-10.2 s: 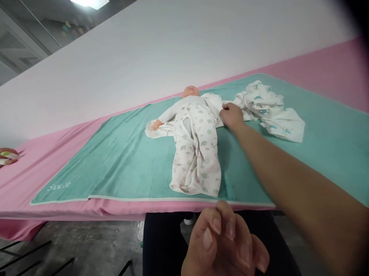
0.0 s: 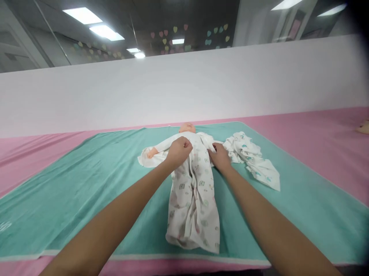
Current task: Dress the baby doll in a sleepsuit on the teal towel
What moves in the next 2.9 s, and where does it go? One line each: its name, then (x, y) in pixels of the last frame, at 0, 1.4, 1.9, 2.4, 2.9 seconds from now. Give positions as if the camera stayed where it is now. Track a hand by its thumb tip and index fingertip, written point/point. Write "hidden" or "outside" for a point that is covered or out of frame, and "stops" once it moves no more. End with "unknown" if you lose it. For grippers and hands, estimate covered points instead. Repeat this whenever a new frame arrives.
baby doll: (187, 143) (180, 144) (164, 138) (175, 144) (174, 148)
white sleepsuit with pastel prints: (194, 188) (185, 173) (171, 170) (181, 172) (179, 179)
left hand: (190, 146)/(189, 150) (196, 140)/(200, 132) (181, 128)/(180, 125) (185, 139)/(186, 136) (163, 157)/(160, 152)
right hand: (209, 150)/(211, 146) (236, 142)/(236, 147) (243, 143)/(244, 147) (235, 141)/(236, 142) (189, 154)/(190, 146)

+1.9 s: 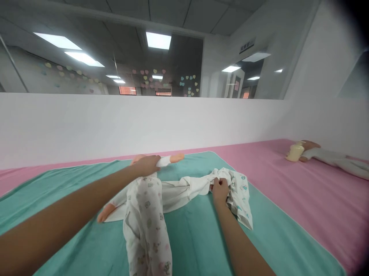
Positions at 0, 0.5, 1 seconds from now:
baby doll: (141, 178) (153, 184) (152, 190)
white sleepsuit with pastel prints: (148, 219) (160, 219) (157, 232)
left hand: (160, 168)/(159, 164) (164, 180)/(165, 175) (139, 205)/(135, 198)
right hand: (217, 179)/(218, 183) (210, 179)/(211, 178) (168, 198)/(170, 187)

